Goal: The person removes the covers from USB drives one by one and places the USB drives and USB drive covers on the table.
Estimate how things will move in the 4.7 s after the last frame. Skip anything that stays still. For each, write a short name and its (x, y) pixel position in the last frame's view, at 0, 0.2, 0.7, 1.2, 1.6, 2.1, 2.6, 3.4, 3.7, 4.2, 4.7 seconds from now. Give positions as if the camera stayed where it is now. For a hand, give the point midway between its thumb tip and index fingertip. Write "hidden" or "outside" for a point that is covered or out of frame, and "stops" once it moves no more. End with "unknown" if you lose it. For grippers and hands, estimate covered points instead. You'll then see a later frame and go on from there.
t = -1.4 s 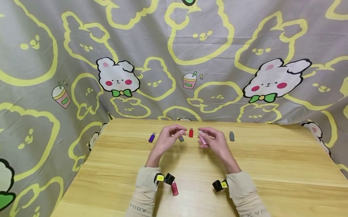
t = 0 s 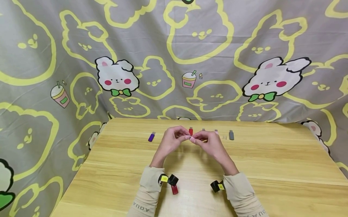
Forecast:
pink USB drive: (192, 139) (191, 139) (202, 135) (203, 138) (201, 140) (192, 145) stops
clear USB cover: (189, 137) (188, 137) (177, 132) (179, 139) (182, 143) (180, 142) (180, 143) (185, 145) stops
left hand: (190, 136) (189, 136) (177, 132) (180, 138) (183, 143) (182, 142) (181, 143) (186, 146) (185, 144) (162, 129) (160, 129)
right hand: (191, 140) (191, 139) (203, 135) (203, 135) (201, 136) (193, 141) (191, 143) (195, 139) (194, 141) (178, 171) (170, 185)

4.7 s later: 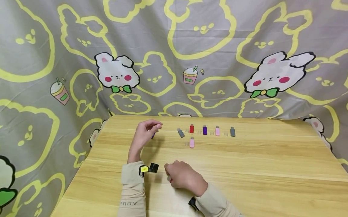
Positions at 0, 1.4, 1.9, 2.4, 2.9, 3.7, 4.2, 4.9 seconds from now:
red USB drive: hidden (194, 141) (194, 140) (197, 140) (199, 139) (209, 137) (206, 141) (207, 143)
left hand: (161, 125) (189, 137) (191, 138) (193, 138) (186, 133) (185, 134) (183, 133) (189, 137)
right hand: (171, 182) (193, 141) (193, 142) (196, 141) (200, 140) (209, 134) (206, 138) (209, 142)

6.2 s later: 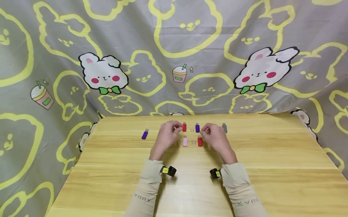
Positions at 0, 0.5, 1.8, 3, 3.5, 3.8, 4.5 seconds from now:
gray USB drive: (173, 132) (173, 132) (178, 129) (187, 131) (191, 132) (195, 130) (216, 140)
clear USB cover: (171, 128) (171, 128) (176, 127) (183, 130) (178, 127) (172, 125) (181, 129)
left hand: (182, 128) (157, 118) (169, 123) (185, 130) (179, 127) (172, 124) (182, 129)
right hand: (201, 133) (175, 130) (178, 132) (187, 133) (192, 134) (197, 131) (216, 137)

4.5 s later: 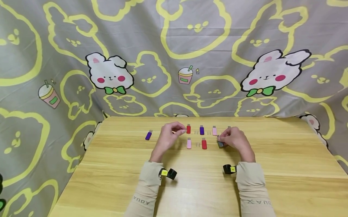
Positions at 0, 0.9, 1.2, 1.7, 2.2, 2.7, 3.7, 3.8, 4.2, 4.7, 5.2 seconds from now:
purple USB drive: (148, 136) (148, 136) (148, 136) (148, 136) (148, 136) (148, 136) (149, 136) (149, 136) (157, 137) (169, 137) (171, 139)
clear USB cover: (185, 131) (214, 143) stops
clear USB cover: (151, 131) (151, 131) (151, 131) (151, 131) (151, 131) (151, 131) (148, 136) (148, 137) (154, 136) (165, 136) (168, 138)
left hand: (186, 131) (215, 143) (215, 144) (197, 130) (152, 121) (130, 123) (126, 122) (127, 122) (144, 127) (164, 135) (169, 138)
right hand: (221, 140) (228, 137) (232, 135) (215, 131) (179, 132) (156, 136) (150, 139) (151, 140) (156, 139) (168, 138) (171, 141)

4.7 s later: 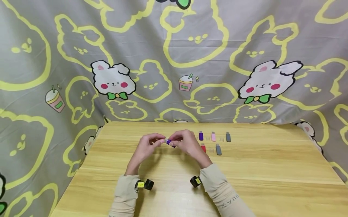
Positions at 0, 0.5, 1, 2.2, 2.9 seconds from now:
purple USB drive: (169, 142) (171, 144) (179, 147) (234, 150) hidden
clear USB cover: (166, 140) (168, 143) (157, 140) (195, 141) hidden
left hand: (165, 140) (169, 143) (159, 141) (196, 141) unknown
right hand: (169, 143) (171, 146) (180, 147) (235, 148) unknown

